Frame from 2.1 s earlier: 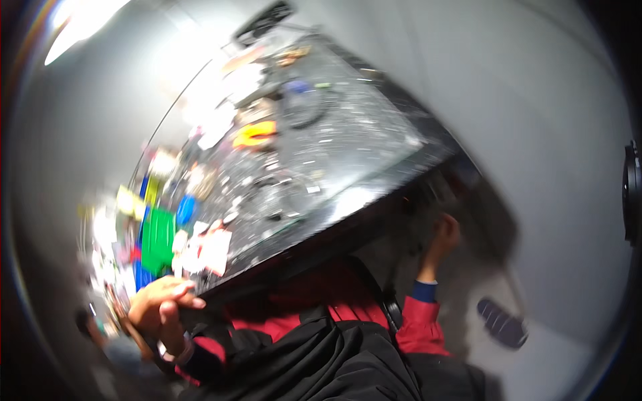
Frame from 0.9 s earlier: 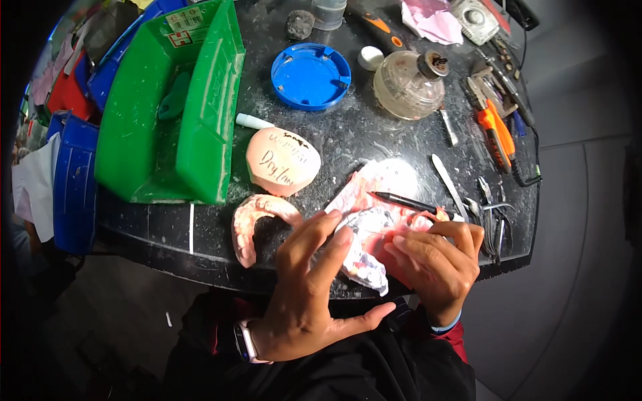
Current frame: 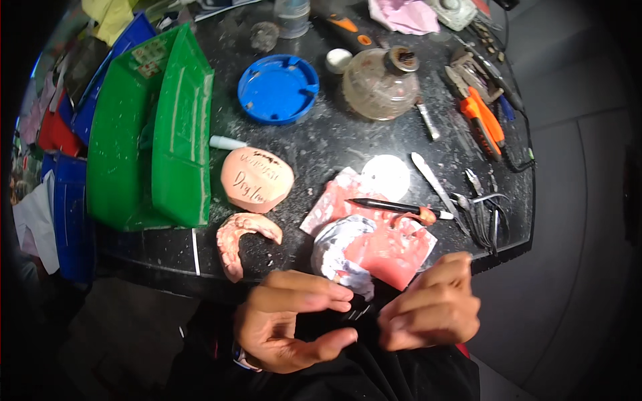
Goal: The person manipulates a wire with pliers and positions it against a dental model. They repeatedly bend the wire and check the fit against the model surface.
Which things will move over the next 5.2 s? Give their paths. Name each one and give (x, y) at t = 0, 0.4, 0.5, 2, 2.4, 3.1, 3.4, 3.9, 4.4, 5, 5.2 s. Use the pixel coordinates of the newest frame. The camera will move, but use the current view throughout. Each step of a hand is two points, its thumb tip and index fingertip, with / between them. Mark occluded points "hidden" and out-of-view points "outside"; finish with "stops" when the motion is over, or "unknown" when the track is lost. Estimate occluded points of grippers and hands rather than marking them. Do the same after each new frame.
thin bent metal wire: hidden hidden hidden outside outside outside outside outside outside (347, 398) (347, 372)
short-nosed steel pliers: (469, 219) (469, 219) (469, 219) (383, 382) (373, 383) (378, 382) (379, 382) (373, 381) (368, 379) (374, 358) (482, 238)
left hand: (359, 336)/(317, 290) (354, 341)/(338, 334) (331, 339)/(321, 331) (331, 399)/outside outside outside outside outside outside (330, 391)/(319, 397) (328, 371)/(318, 383)
right hand: (372, 327)/(392, 317) (388, 326)/(402, 322) (477, 239)/(489, 238) (370, 395)/(385, 363) (354, 399)/(361, 359) (361, 396)/(370, 357) (363, 393)/(372, 361) (350, 393)/(365, 355) (349, 394)/(361, 356) (365, 373)/(365, 336) (475, 246)/(476, 243)

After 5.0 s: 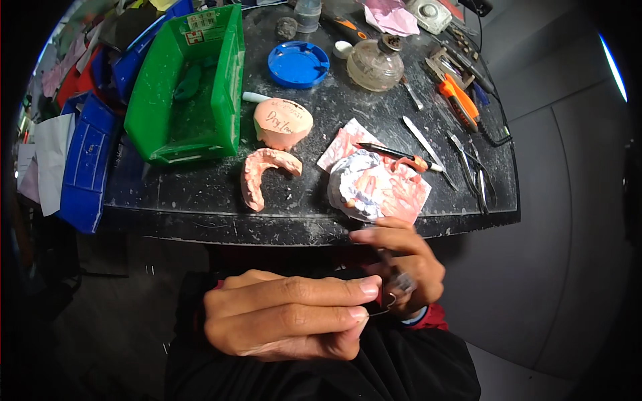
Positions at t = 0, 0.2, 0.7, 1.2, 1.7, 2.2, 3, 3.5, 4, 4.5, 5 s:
thin bent metal wire: (383, 310) (378, 279) (388, 242) (404, 250) (413, 192) (397, 219) (406, 245) (408, 253) (406, 250) (405, 256) (404, 255)
white dental model: (356, 185) (356, 185) (356, 185) (356, 185) (356, 185) (369, 193) (386, 197) (384, 193) (386, 196) (384, 194) (383, 192)
short-nosed steel pliers: (398, 279) (473, 185) (456, 164) stops
left hand: (362, 310)/(353, 309) (356, 288)/(350, 292) (388, 262)/(387, 248) (398, 250)/(409, 231) (382, 238)/(350, 144) (370, 251)/(355, 154) (378, 223)/(366, 198) (378, 210)/(367, 198) (376, 207)/(369, 204) (395, 213)/(364, 198) (387, 205)/(358, 199)
right hand: (394, 290)/(384, 263) (469, 191)/(469, 191) (388, 270)/(390, 256) (380, 282)/(413, 271) (406, 233)/(438, 207) (405, 241)/(418, 222) (425, 245)/(432, 242) (424, 264)/(435, 247) (418, 270)/(432, 243) (416, 273)/(424, 253) (413, 272)/(421, 251)

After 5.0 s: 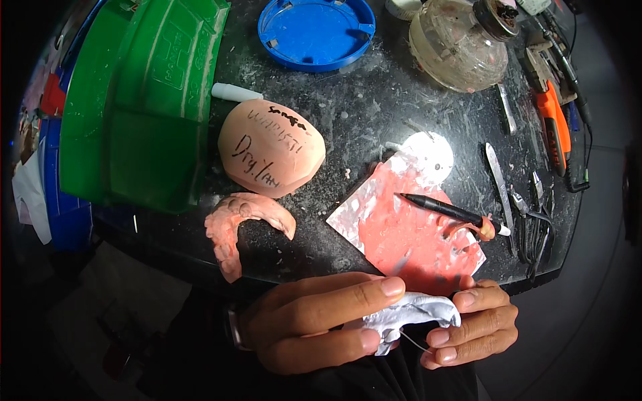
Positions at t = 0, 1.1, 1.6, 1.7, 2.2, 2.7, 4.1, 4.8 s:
thin bent metal wire: (413, 342) (423, 330) (417, 331) (418, 327) (418, 321) (429, 305) outside outside
white dental model: (406, 316) (408, 311) (405, 310) (406, 307) (404, 305) (380, 265) (378, 259) (378, 259)
short-nosed steel pliers: (527, 219) (527, 219) (527, 219) (527, 219) (527, 219) (527, 219) (522, 237) (514, 250)
left hand: (410, 312)/(363, 325) (391, 316)/(372, 322) (378, 338)/(367, 324) (385, 335)/(371, 321) (385, 340)/(373, 317) (381, 308)/(367, 242) (353, 400)/outside (361, 394)/outside
right hand: (415, 358)/(430, 356) (413, 346)/(428, 350) (414, 348)/(427, 351) (411, 348)/(421, 350) (411, 342)/(425, 342) (414, 335)/(447, 332) (516, 240)/(526, 239) (555, 247)/(556, 246)

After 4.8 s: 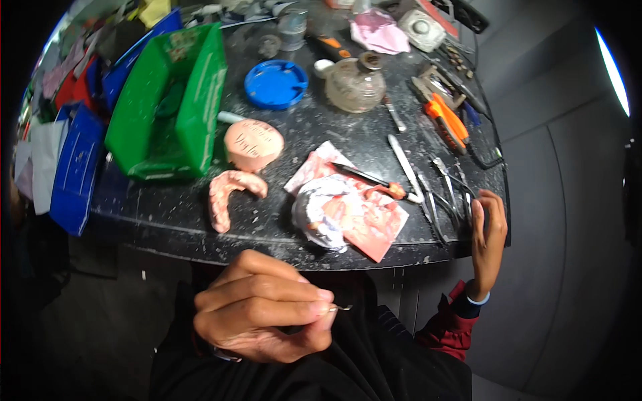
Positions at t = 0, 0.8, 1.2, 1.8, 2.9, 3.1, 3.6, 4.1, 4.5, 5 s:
thin bent metal wire: (339, 309) (287, 285) (345, 303) (375, 342) (372, 376) (365, 367) (369, 365) stops
flat-nosed steel pliers: (467, 206) (469, 196) (481, 206) (409, 314) (387, 358) (383, 341) (393, 335) (399, 348) (389, 342) (460, 265)
left hand: (332, 303)/(325, 302) (288, 281)/(271, 279) (333, 301)/(327, 296) (361, 345)/(348, 344) (358, 373)/(350, 368) (357, 370)/(352, 365) (349, 370)/(345, 376) (351, 379)/(350, 375) (355, 372)/(355, 366) (334, 365)/(335, 373)
right hand: (478, 204)/(480, 204) (467, 206)/(477, 208) (489, 214)/(492, 209) (369, 301)/(383, 275) (368, 353)/(394, 322) (360, 334)/(378, 300) (368, 312)/(383, 287) (374, 322)/(403, 307) (369, 335)/(397, 307) (444, 260)/(446, 240)

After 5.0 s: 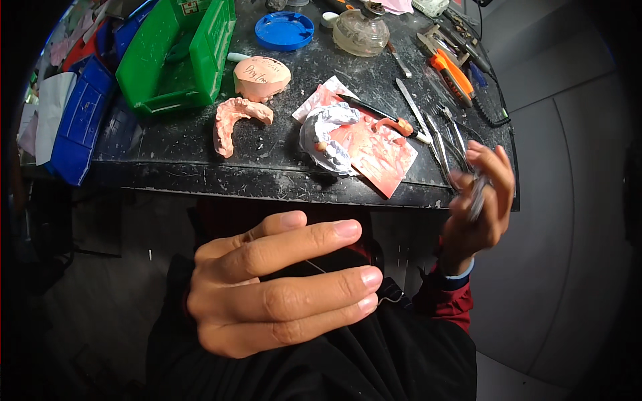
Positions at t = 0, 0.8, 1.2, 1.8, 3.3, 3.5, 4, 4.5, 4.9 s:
thin bent metal wire: (386, 299) (376, 234) (402, 234) hidden (426, 289) (422, 295) (427, 298) (423, 270) (411, 223)
short-nosed steel pliers: (439, 145) (439, 145) (460, 136) (440, 246) (435, 268) (428, 273) (433, 278) (426, 258) (464, 143)
flat-nosed steel pliers: (478, 196) (486, 147) stops
left hand: (345, 307)/(349, 310) (348, 253)/(355, 245) (365, 247)/(372, 246) (414, 288)/(424, 277) (402, 307)/(402, 297) (391, 306)/(393, 302) (397, 313)/(393, 305) (390, 286)/(397, 283) (371, 251)/(395, 238)
right hand: (462, 187)/(460, 174) (448, 166)/(460, 165) (459, 156)/(466, 152) (421, 272)/(419, 226) (428, 273)/(407, 247) (423, 277)/(407, 254) (434, 283)/(418, 253) (429, 265)/(403, 236) (469, 157)/(470, 151)

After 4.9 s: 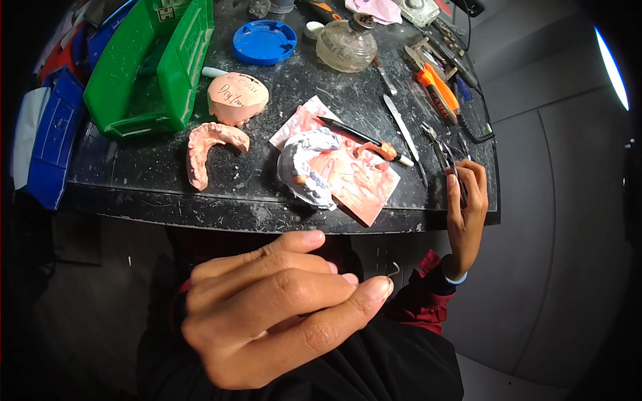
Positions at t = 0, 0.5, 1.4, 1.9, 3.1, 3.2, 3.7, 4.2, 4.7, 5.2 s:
thin bent metal wire: (393, 271) (368, 230) (363, 199) (360, 186) (375, 232) (374, 232) (368, 237) (361, 232) stops
white dental model: (306, 167) (306, 167) (306, 167) (308, 179) (352, 188) stops
left hand: (353, 294)/(378, 294) (350, 262)/(353, 240) (350, 208)/(350, 129) (328, 241)/(289, 121) (340, 211)/(335, 184) (342, 212)/(336, 181) (342, 215)/(338, 181) (345, 219)/(332, 184) (339, 221)/(327, 182) (348, 225)/(326, 177)
right hand: (452, 178)/(452, 171) (360, 263)/(361, 261) (358, 238)/(376, 230) (379, 220)/(387, 197) (385, 251)/(402, 220) (387, 253)/(403, 221) (386, 255)/(392, 246) (388, 256)/(391, 238) (390, 261)/(390, 242) (389, 266)/(386, 239)

